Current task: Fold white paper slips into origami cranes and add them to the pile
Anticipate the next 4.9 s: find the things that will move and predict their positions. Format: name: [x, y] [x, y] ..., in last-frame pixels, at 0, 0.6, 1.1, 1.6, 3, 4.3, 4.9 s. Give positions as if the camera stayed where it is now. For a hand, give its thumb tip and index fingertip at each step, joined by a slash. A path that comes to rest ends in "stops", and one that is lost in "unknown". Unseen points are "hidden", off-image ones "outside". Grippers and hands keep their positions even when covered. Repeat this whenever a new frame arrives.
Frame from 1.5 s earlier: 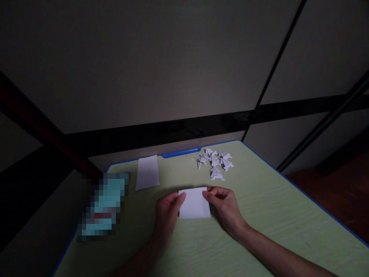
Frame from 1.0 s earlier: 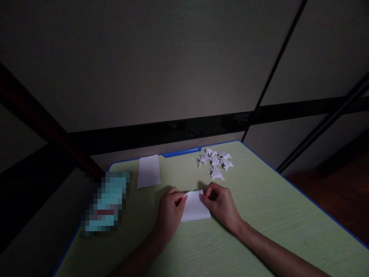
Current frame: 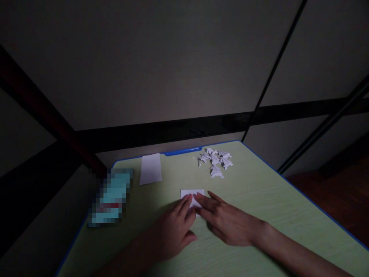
left hand: [195, 238]/[196, 213] [192, 259]/[196, 216] [190, 256]/[198, 213] [183, 226]/[190, 226] [189, 209]/[188, 216] [187, 195]/[191, 198] [188, 191]/[189, 196]
right hand: [210, 224]/[193, 212] [211, 245]/[197, 215] [211, 243]/[198, 220] [211, 243]/[198, 223] [205, 211]/[208, 214] [204, 197]/[202, 201] [201, 194]/[207, 199]

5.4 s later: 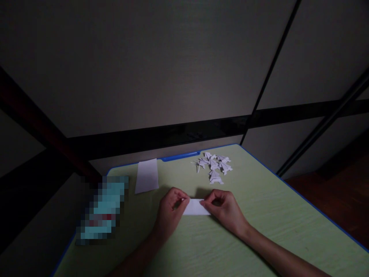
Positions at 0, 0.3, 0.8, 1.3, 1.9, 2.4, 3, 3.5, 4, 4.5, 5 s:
white paper slip: [195, 207] [196, 206] [196, 206] [196, 206] [199, 209] [201, 212] [202, 213] [201, 208] [200, 209] [199, 210] [199, 212]
left hand: [189, 200]/[186, 199] [194, 201]/[195, 204] [194, 201]/[194, 208] [192, 200]/[190, 210] [198, 206]/[195, 212] [200, 210]/[194, 216] stops
right hand: [201, 202]/[207, 208] [203, 201]/[208, 209] [203, 202]/[209, 209] [202, 200]/[209, 197] [203, 202]/[205, 205] [205, 202]/[208, 193] [200, 207]/[205, 192] [197, 208]/[203, 207] [200, 211]/[205, 204] [202, 210]/[203, 209] [202, 198]/[207, 212]

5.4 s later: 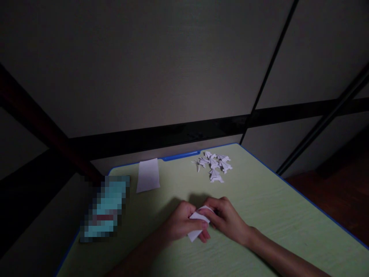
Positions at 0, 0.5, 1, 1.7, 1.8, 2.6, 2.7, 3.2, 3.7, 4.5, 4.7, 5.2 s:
white paper slip: [198, 223] [200, 221] [198, 208] [202, 216] [206, 223] [201, 225] [201, 227] [201, 226] [226, 186] [204, 214] [204, 213] [200, 211]
left hand: [213, 226]/[209, 231] [212, 230]/[204, 234] [209, 225]/[207, 224] [213, 234]/[208, 230] [216, 235]/[211, 227] [207, 237]/[208, 233] [207, 236]/[206, 232] [207, 232]/[208, 230] [206, 227]/[203, 232] [211, 219]/[209, 229] [210, 218]/[208, 228] [206, 216]/[204, 224]
right hand: [199, 211]/[204, 221] [199, 209]/[205, 215] [197, 209]/[204, 221] [215, 195]/[223, 214] [207, 207]/[213, 228] [200, 215]/[208, 243] [200, 216]/[209, 244] [202, 211]/[211, 237] [224, 181]/[228, 198] [200, 211]/[208, 228] [199, 211]/[206, 229] [214, 196]/[224, 212]

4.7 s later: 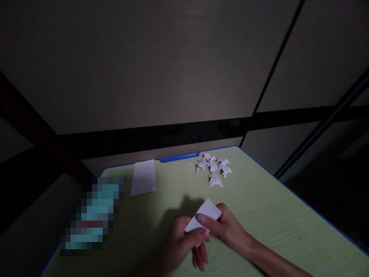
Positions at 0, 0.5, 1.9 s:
left hand: [210, 228]/[207, 238] [205, 224]/[203, 233] [206, 228]/[203, 246]
right hand: [198, 219]/[205, 239] [214, 202]/[224, 220] [232, 178]/[241, 200]

